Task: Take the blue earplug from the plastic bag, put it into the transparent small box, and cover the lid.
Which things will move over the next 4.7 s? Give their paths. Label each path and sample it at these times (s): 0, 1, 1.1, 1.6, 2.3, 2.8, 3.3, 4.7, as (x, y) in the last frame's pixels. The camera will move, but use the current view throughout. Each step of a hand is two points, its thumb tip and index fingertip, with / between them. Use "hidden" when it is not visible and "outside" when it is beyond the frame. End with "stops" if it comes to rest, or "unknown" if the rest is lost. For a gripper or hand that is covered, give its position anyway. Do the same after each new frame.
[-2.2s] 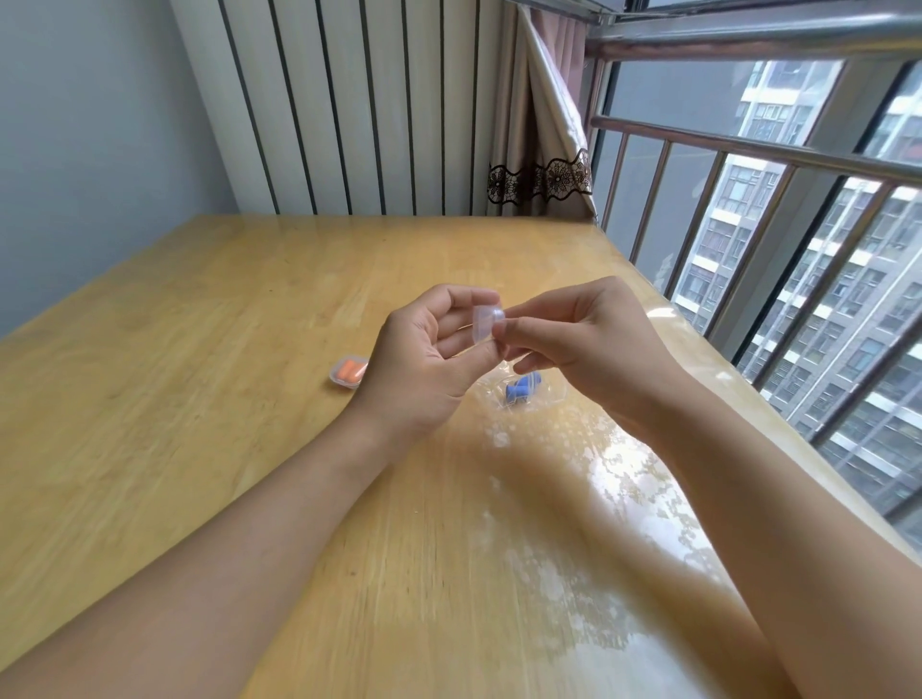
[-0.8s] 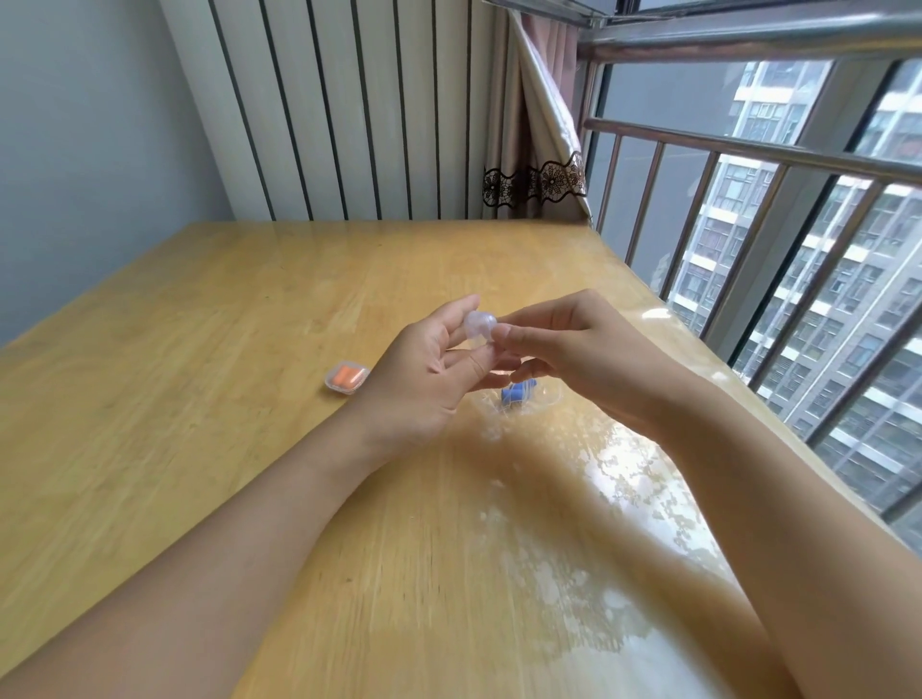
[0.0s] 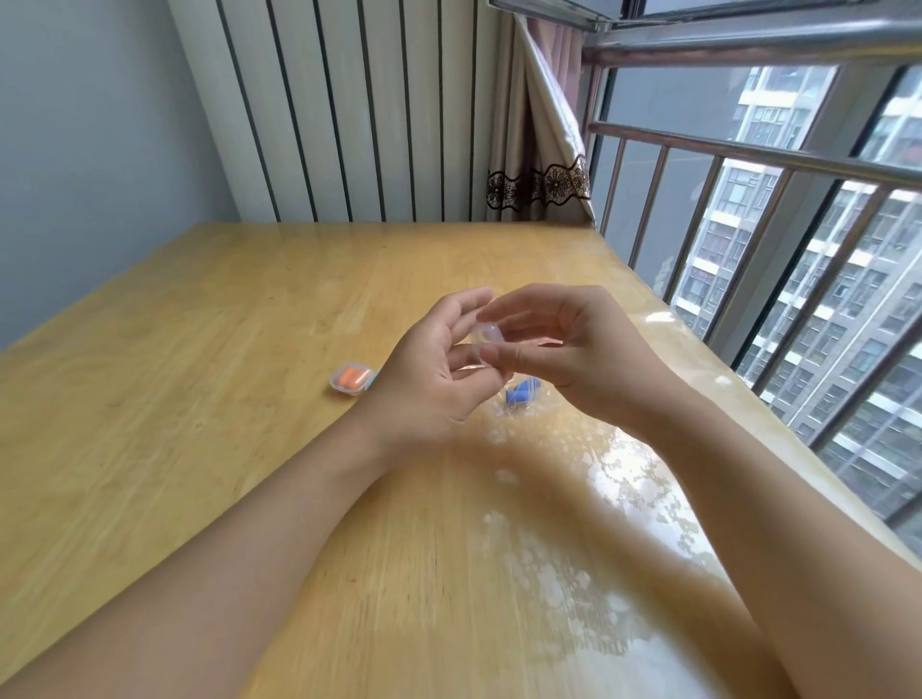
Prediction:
small transparent plastic box: (488, 342) (485, 355) (483, 349) (462, 353) (489, 401) (489, 403) (466, 355) (488, 368)
blue earplugs: (523, 391) (523, 391) (523, 391) (523, 391) (513, 407) (528, 396) (524, 329) (496, 376)
clear plastic bag: (524, 395) (524, 395) (524, 395) (524, 395) (523, 393) (517, 392) (520, 375) (520, 375)
left hand: (506, 367)/(493, 292) (498, 367)/(496, 308) (483, 366)/(491, 307) (459, 343)/(476, 329) (475, 389)/(515, 387) (481, 385)/(506, 385) (482, 352)/(473, 331) (490, 339)/(500, 340)
right hand: (488, 349)/(486, 324) (500, 360)/(486, 342) (500, 360)/(485, 338) (567, 309)/(558, 300) (509, 419)/(527, 402) (522, 409)/(521, 395) (521, 339)/(508, 326) (491, 382)/(486, 371)

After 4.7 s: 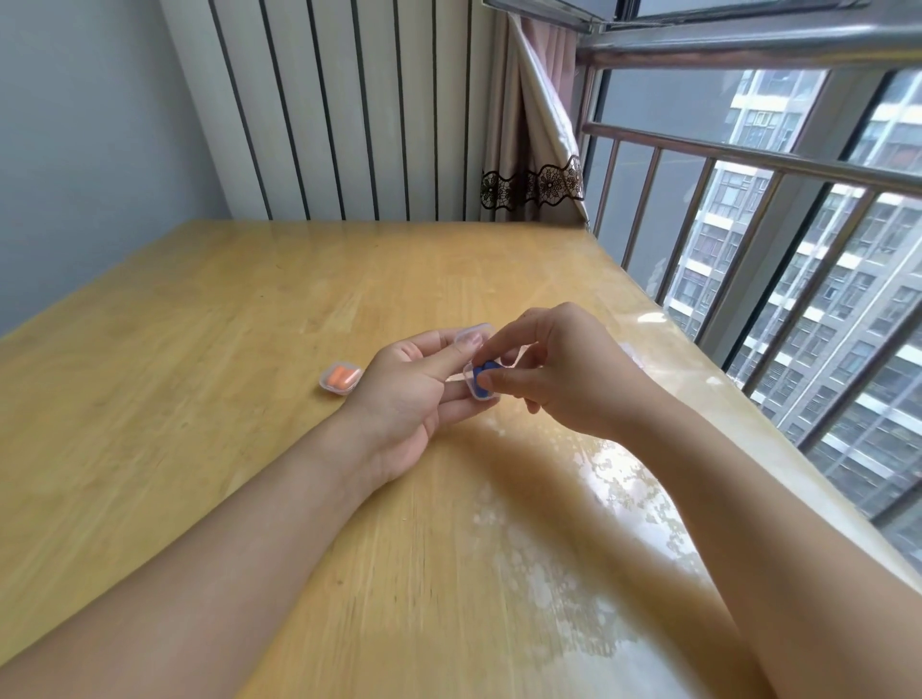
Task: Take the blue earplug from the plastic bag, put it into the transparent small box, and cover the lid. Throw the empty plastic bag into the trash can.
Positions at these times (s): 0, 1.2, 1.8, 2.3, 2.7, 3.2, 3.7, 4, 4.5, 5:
small transparent plastic box: (478, 368) (475, 348) (468, 346) (476, 354) (479, 354) (479, 354) (452, 340) (428, 324) (427, 360) hidden
blue earplugs: (486, 376) (483, 351) (473, 353) (474, 361) (478, 361) (478, 354) (454, 340) (427, 325) (428, 359) hidden
clear plastic bag: (509, 375) (509, 375) (509, 375) (509, 375) (509, 375) (509, 375) (509, 375) (509, 375) (511, 302) (711, 265)
left hand: (481, 338)/(491, 339) (495, 371)/(493, 339) (472, 364)/(487, 338) (481, 380)/(496, 344) (480, 364)/(505, 356) (471, 350)/(503, 349) (453, 341)/(464, 330) (427, 325)/(420, 306) (423, 323)/(415, 343) (522, 309)/(529, 326)
right hand: (481, 382)/(476, 371) (493, 366)/(494, 348) (492, 360)/(483, 355) (488, 385)/(480, 349) (486, 376)/(485, 347) (478, 364)/(482, 340) (534, 290)/(533, 286) (533, 310)/(547, 331) (538, 325)/(549, 324) (685, 318)/(684, 319)

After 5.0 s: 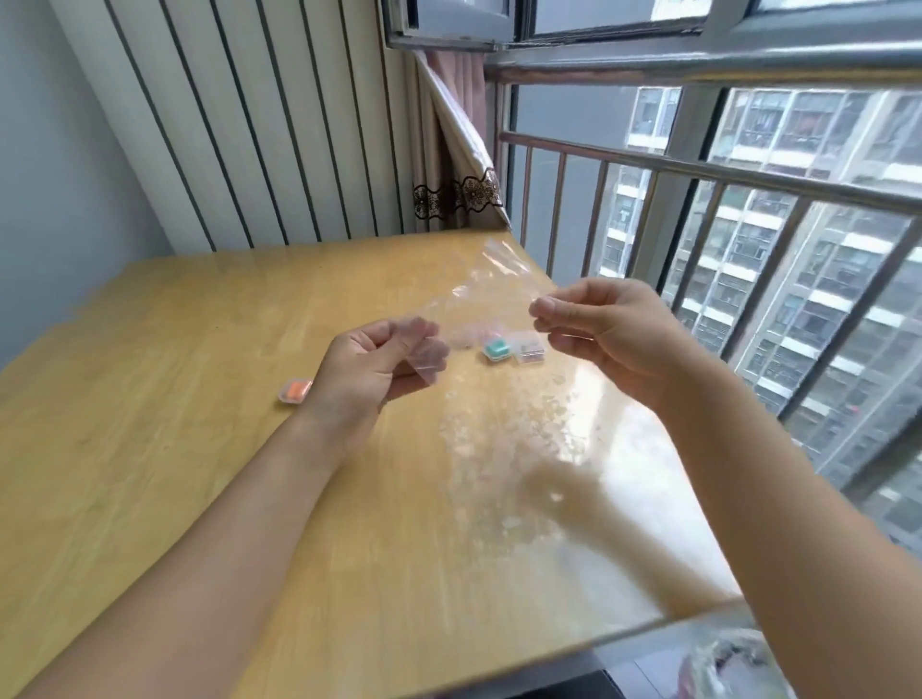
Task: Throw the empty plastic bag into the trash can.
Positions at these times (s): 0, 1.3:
clear plastic bag: (483, 300) outside
left hand: (427, 321)/(436, 332) outside
right hand: (536, 315)/(542, 315) outside

